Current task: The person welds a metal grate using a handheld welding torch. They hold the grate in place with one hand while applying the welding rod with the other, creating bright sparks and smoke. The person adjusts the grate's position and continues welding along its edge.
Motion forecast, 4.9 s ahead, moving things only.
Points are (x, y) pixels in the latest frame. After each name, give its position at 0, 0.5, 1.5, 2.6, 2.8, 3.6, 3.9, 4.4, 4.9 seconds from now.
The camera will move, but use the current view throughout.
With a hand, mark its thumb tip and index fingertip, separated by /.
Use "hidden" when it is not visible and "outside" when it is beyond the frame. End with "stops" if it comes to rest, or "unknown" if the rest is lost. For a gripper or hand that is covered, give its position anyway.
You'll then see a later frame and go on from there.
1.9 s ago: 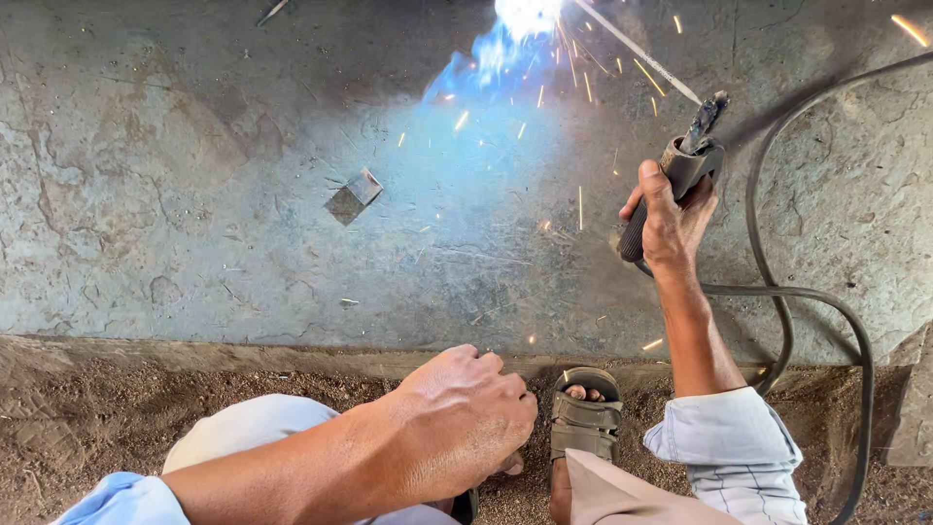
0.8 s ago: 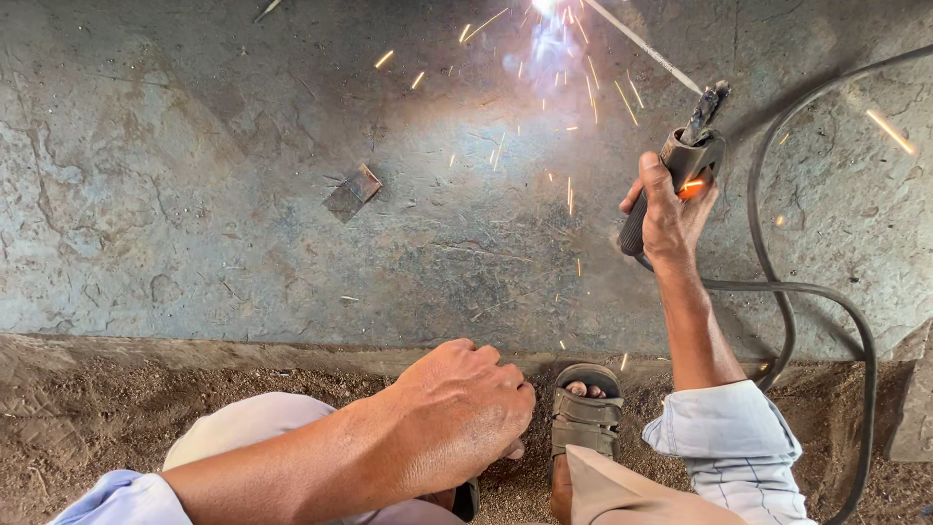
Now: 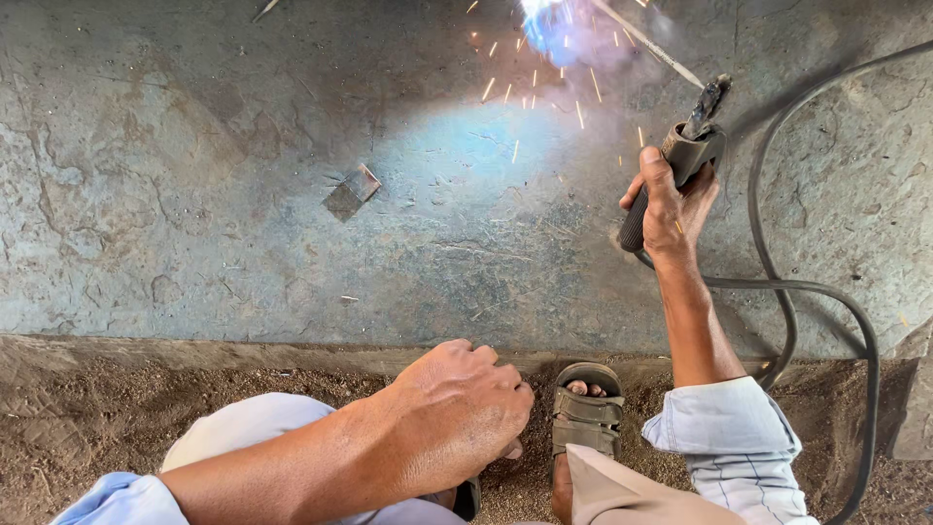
welding electrode holder with rod and cable: (681, 162) (722, 194) outside outside outside outside outside outside outside
small flat metal piece: (353, 193) (372, 197) (349, 244) outside outside outside outside outside outside
left hand: (510, 463)/(501, 418) (388, 230)/(349, 225) (360, 252)/(344, 226) outside outside outside outside outside outside
right hand: (648, 153)/(643, 169) (698, 172)/(704, 173) outside outside outside outside outside outside outside

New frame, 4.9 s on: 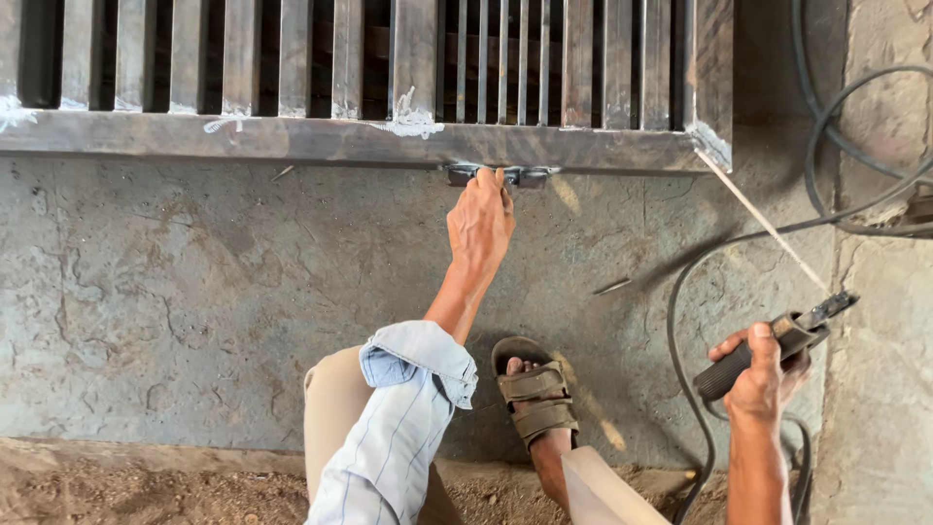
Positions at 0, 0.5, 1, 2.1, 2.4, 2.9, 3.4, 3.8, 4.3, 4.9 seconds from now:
welding electrode holder with rod and cable: (774, 343) (765, 334) (785, 353) (797, 350) (809, 377) (791, 367) (724, 349) stops
small flat metal piece: (504, 187) (497, 190) (501, 178) (488, 203) (495, 192) (488, 218) (528, 334) (528, 227) (555, 181) (510, 190)
left hand: (502, 181)/(491, 186) (501, 188)/(487, 192) (500, 192)/(487, 193) (495, 219)/(485, 211) (496, 209)/(486, 209) (492, 217)/(478, 222) (525, 337)/(513, 330) (466, 313)/(454, 293) (331, 344)/(321, 326) (353, 351)/(346, 331)
right hand: (758, 322)/(756, 324) (759, 320)/(756, 327) (766, 331)/(751, 344) (786, 339)/(811, 345) (783, 357)/(794, 370) (745, 348)/(789, 369) (598, 349)/(607, 324) (516, 237)/(526, 232) (543, 176)/(554, 184) (491, 185)/(494, 185)

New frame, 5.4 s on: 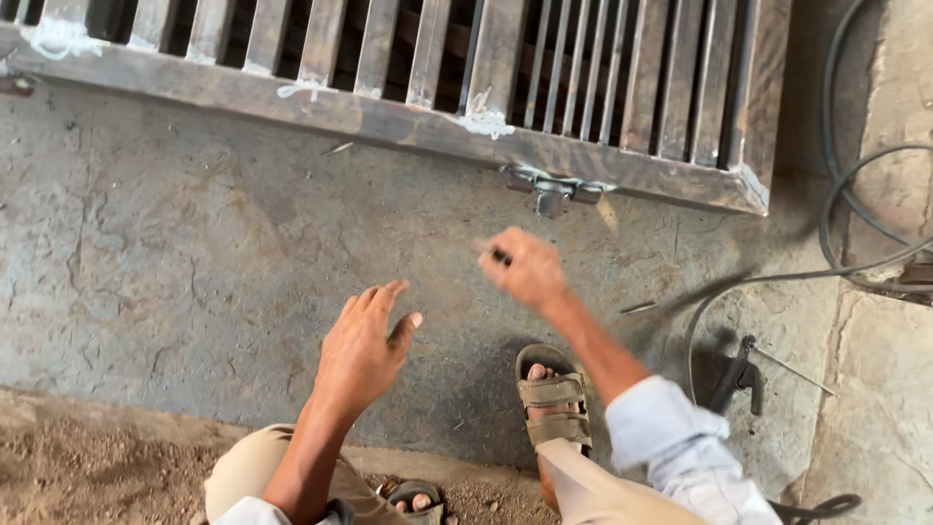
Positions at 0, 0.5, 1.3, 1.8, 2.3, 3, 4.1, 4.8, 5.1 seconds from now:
welding electrode holder with rod and cable: (739, 375) (739, 375) (869, 413) (673, 304) (656, 287) (657, 287) (655, 279) stops
small flat metal piece: (494, 252) (470, 331) hidden hidden hidden hidden hidden hidden hidden
left hand: (421, 319)/(402, 282) (470, 338)/(458, 332) (453, 360)/(450, 357) (465, 359)/(464, 364) (467, 360)/(467, 366) (467, 360)/(465, 365) (466, 371)/(465, 375) stops
right hand: (482, 266)/(481, 259) (685, 346)/(711, 348) (838, 401)/(852, 386) (658, 309)/(654, 303) (640, 291)/(638, 293) (642, 291)/(641, 290) (638, 282)/(637, 281) stops

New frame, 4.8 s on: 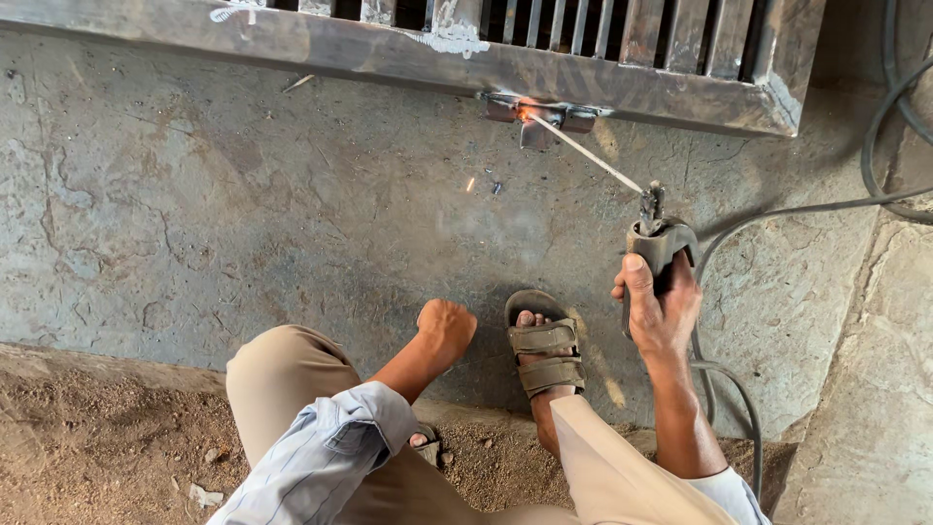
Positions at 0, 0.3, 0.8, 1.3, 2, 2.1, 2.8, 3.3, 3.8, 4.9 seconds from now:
left hand: (453, 335)/(453, 335) (451, 335)/(453, 335) (452, 336)/(453, 339) (455, 331)/(455, 340) (450, 339)/(450, 339) (445, 354)/(446, 344) stops

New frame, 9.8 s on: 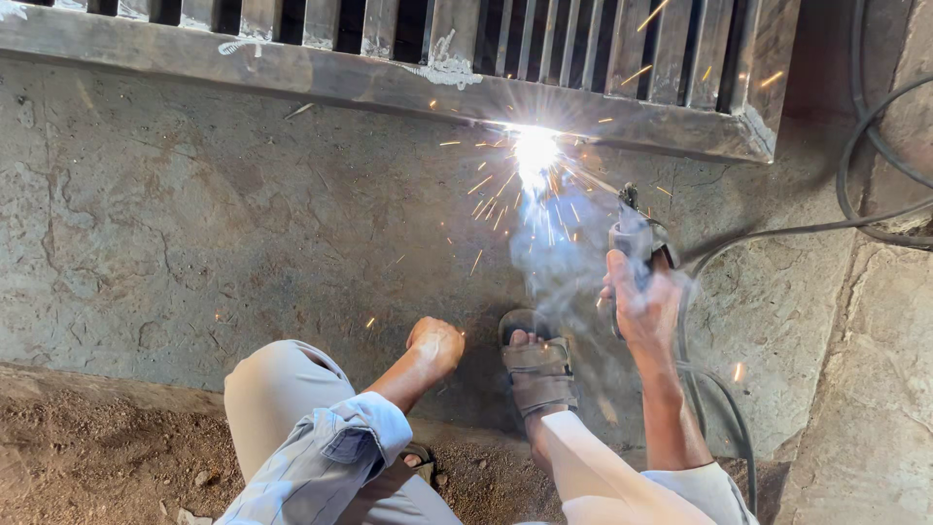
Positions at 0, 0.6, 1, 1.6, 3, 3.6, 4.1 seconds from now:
welding electrode holder with rod and cable: (633, 252) (631, 253) (634, 254) (633, 252) (637, 247) (745, 347) (788, 367)
small flat metal piece: hidden hidden hidden hidden hidden (483, 264) (429, 282)
left hand: (440, 362)/(442, 358) (444, 367)/(443, 360) (440, 366)/(444, 359) (439, 364)/(441, 359) (450, 353)/(447, 351) (477, 279)/(481, 268) (415, 303)/(429, 281)
right hand: (615, 255)/(614, 256) (613, 253)/(619, 249) (616, 254)/(616, 248) (613, 252)/(619, 243) (618, 252)/(623, 247) (739, 320)/(762, 324) (775, 339)/(800, 341)

